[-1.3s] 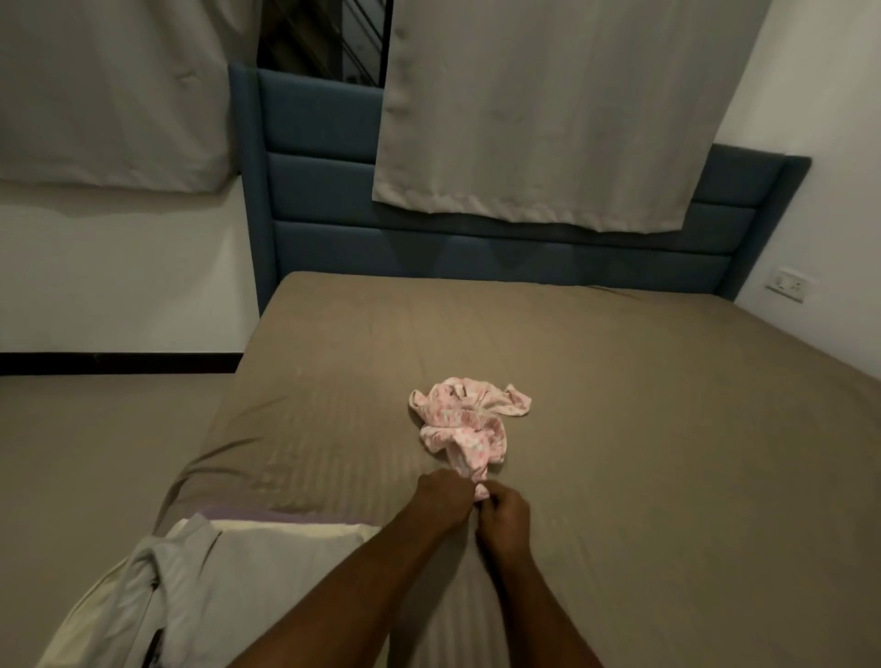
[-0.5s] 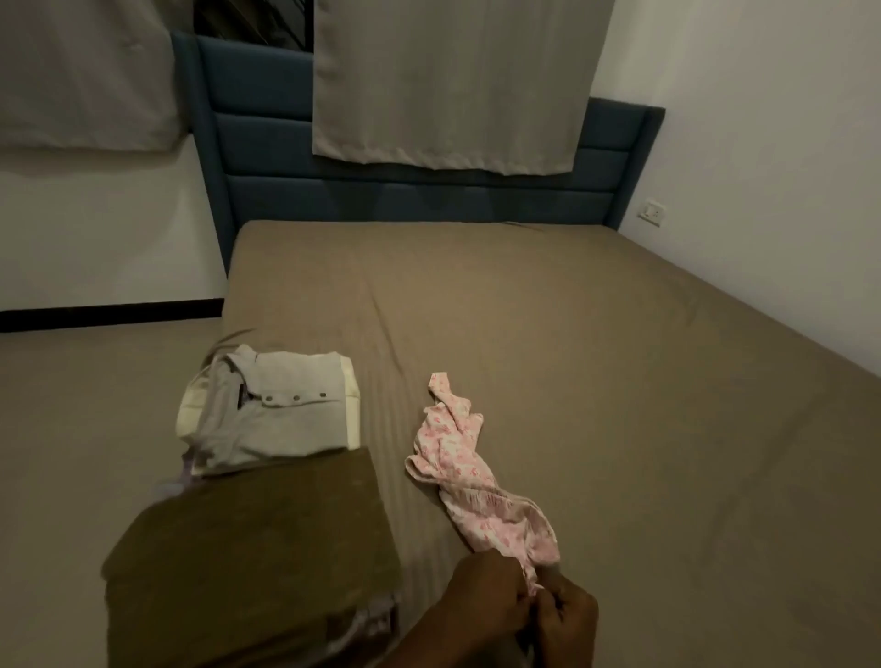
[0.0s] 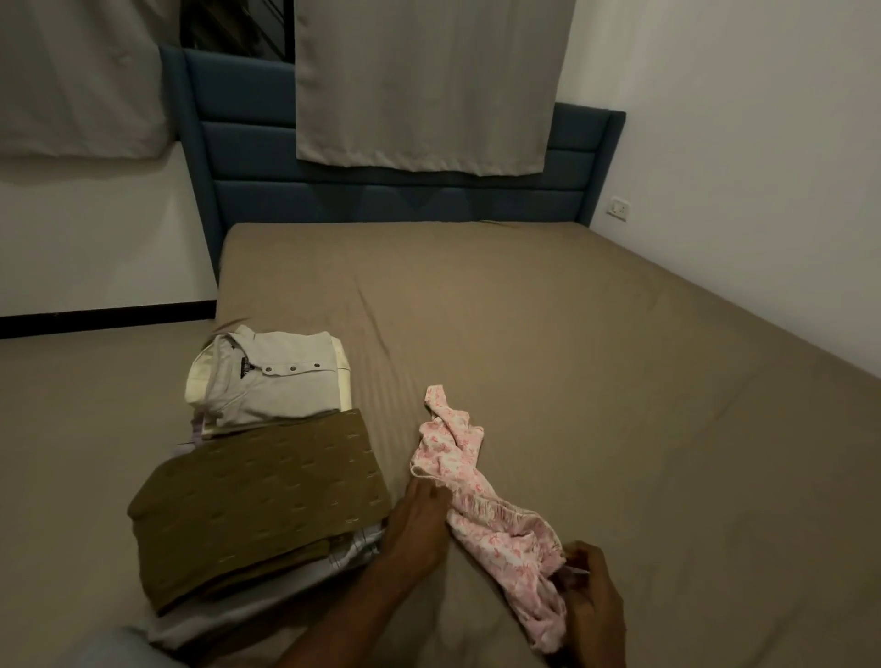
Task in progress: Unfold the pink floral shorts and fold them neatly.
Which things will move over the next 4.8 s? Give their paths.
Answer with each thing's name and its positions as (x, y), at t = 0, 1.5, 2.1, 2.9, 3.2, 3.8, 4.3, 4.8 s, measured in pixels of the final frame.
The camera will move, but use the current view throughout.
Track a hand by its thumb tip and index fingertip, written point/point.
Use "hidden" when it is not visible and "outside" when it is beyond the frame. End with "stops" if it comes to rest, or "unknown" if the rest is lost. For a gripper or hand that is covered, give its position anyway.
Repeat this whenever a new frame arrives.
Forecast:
pink floral shorts: (485, 516) (626, 339) (586, 560) (582, 582) (569, 586) (567, 592) (568, 586) (576, 579)
left hand: (444, 521)/(448, 484) (562, 226)/(542, 236) (455, 621)/(452, 612) outside/(418, 645) (438, 645)/(405, 643) outside/(396, 627) (438, 661)/(421, 660) (438, 666)/(427, 640)
right hand: (558, 580)/(563, 554) (800, 260)/(783, 233) outside (428, 536)/(439, 504) (479, 581)/(485, 541) outside (495, 610)/(499, 583) (396, 480)/(425, 452)

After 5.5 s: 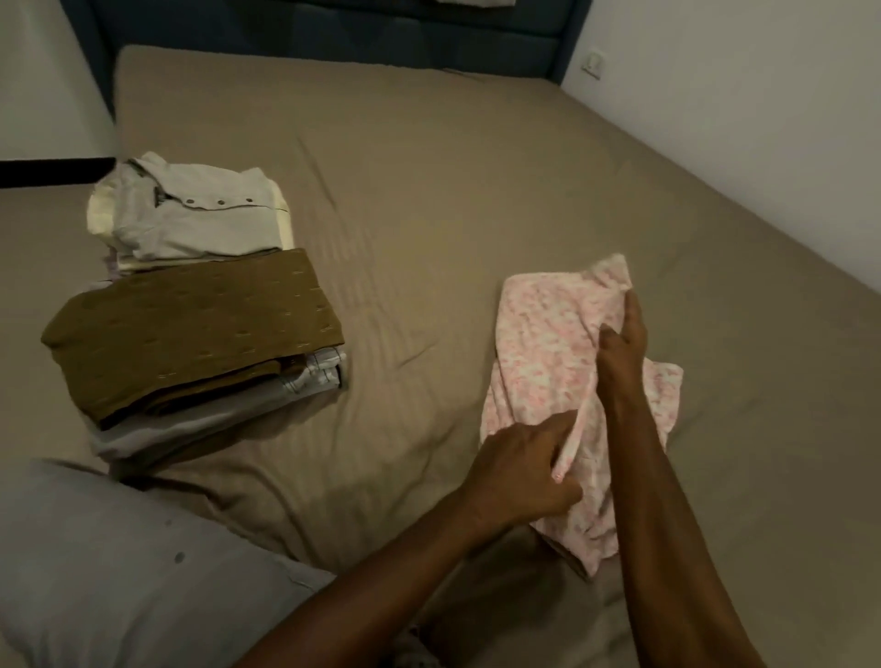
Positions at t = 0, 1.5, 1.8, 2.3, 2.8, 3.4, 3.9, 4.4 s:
pink floral shorts: (564, 393) (593, 425) (591, 435) (582, 418) (582, 397) (501, 453) stops
left hand: (587, 487)/(584, 420) (517, 474)/(515, 455) (562, 419)/(520, 416) (530, 438)/(532, 390) (511, 393)/(510, 392) (420, 349)/(426, 345) (427, 375)/(433, 369) (422, 360)/(422, 358)
right hand: (600, 334)/(619, 307) (618, 530)/(602, 495) (655, 466)/(634, 460) (626, 449)/(643, 438) (632, 449)/(620, 438) (606, 408)/(596, 403) (585, 424)/(577, 410) (601, 422)/(589, 413)

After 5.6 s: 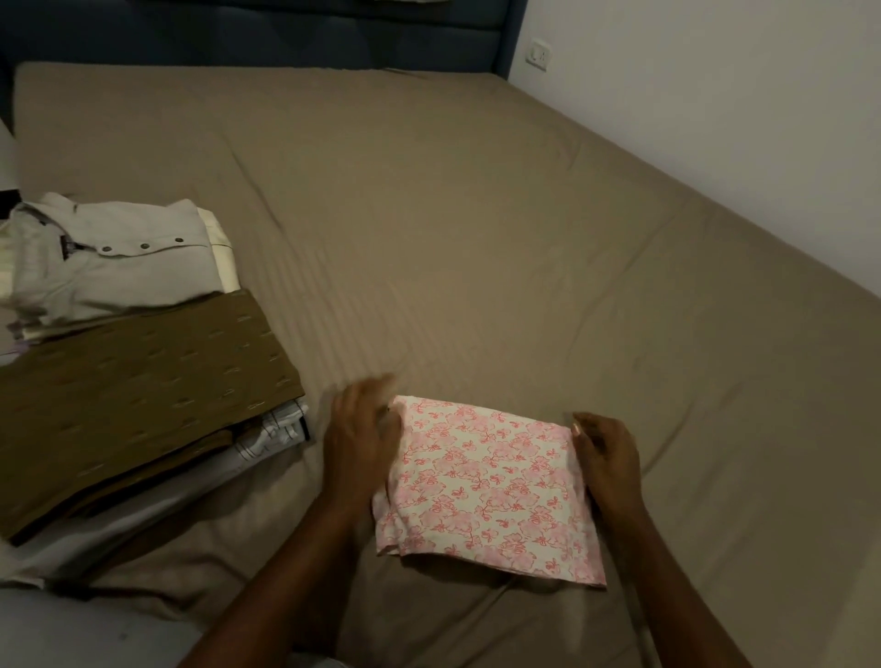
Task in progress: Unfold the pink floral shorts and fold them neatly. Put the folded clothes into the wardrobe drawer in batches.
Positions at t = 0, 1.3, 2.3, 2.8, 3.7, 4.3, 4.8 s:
pink floral shorts: (486, 486) (488, 462) (401, 360) (201, 396) (227, 416) (229, 405) (233, 437)
left hand: (409, 414)/(406, 389) (429, 456)/(425, 457) (287, 333)/(299, 328) outside (131, 391)/(62, 360) (100, 383)/(68, 360) outside
right hand: (578, 431)/(574, 422) (566, 473)/(557, 466) (457, 349)/(460, 319) (248, 326)/(265, 300) (152, 375)/(207, 311) (146, 372)/(210, 313) (205, 246)/(231, 260)

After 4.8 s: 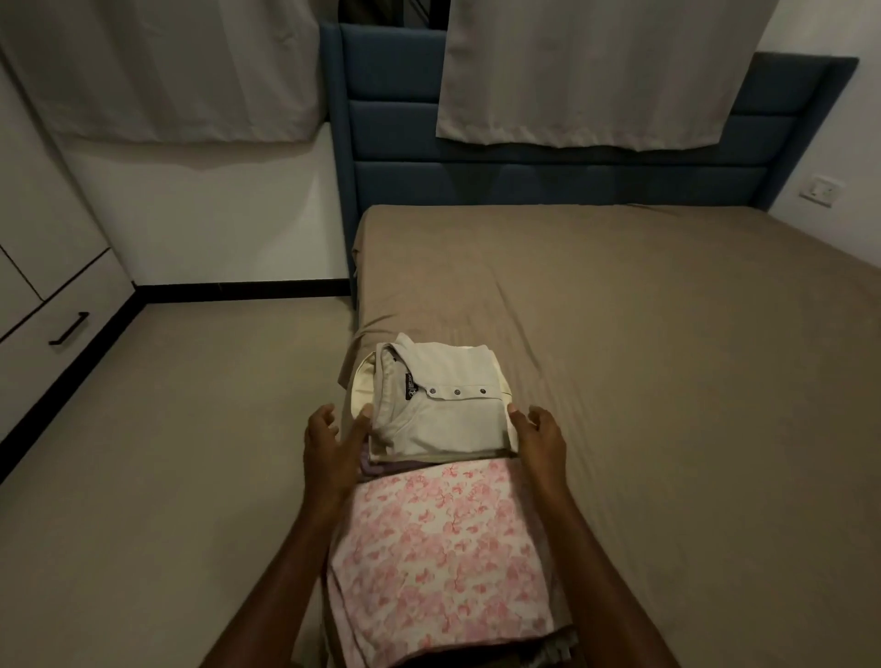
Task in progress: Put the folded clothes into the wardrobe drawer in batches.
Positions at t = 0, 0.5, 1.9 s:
left hand: (366, 406)/(340, 411) (387, 367)/(385, 386) (418, 371)/(409, 388)
right hand: (509, 406)/(517, 414) (499, 367)/(473, 395) (489, 387)/(475, 402)

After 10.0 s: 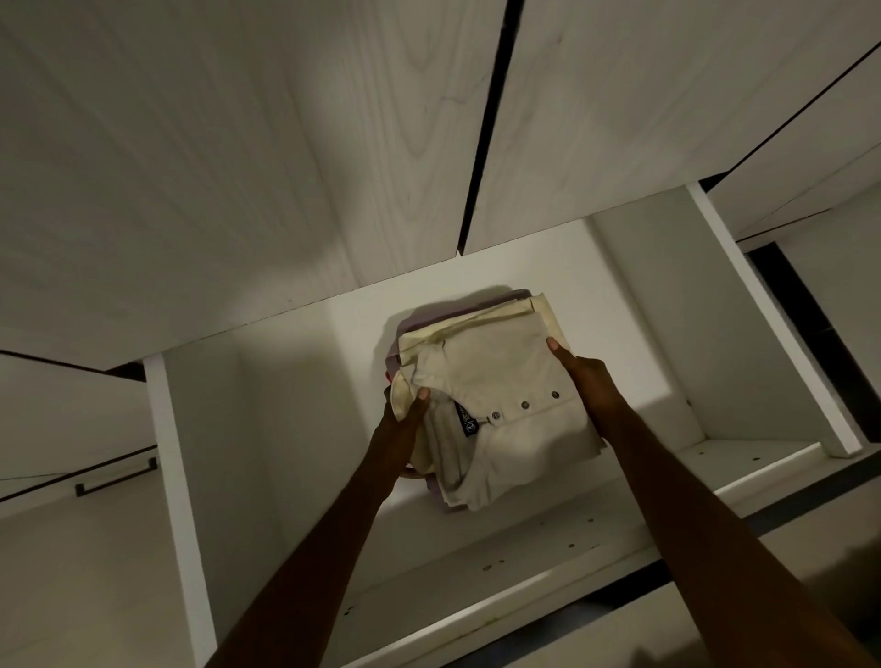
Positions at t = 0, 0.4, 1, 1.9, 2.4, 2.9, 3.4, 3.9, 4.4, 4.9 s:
wardrobe drawer with black handle: (564, 606) (564, 606) (569, 587) (543, 533) (495, 423) (448, 302) (442, 289) (435, 304) stops
left hand: (425, 388)/(407, 389) (418, 421)/(398, 461) outside/(550, 608) outside/(511, 646) (490, 549)/(455, 472) (436, 394)/(403, 315) (432, 354)/(390, 288) (403, 381)/(400, 301) (488, 386)/(473, 310) unknown
right hand: (548, 341)/(544, 374) (596, 361)/(598, 380) (614, 636)/(595, 581) outside/(568, 596) (503, 552)/(514, 453) (422, 375)/(457, 294) (417, 348)/(449, 271) (442, 400)/(469, 310) (542, 352)/(568, 273) unknown

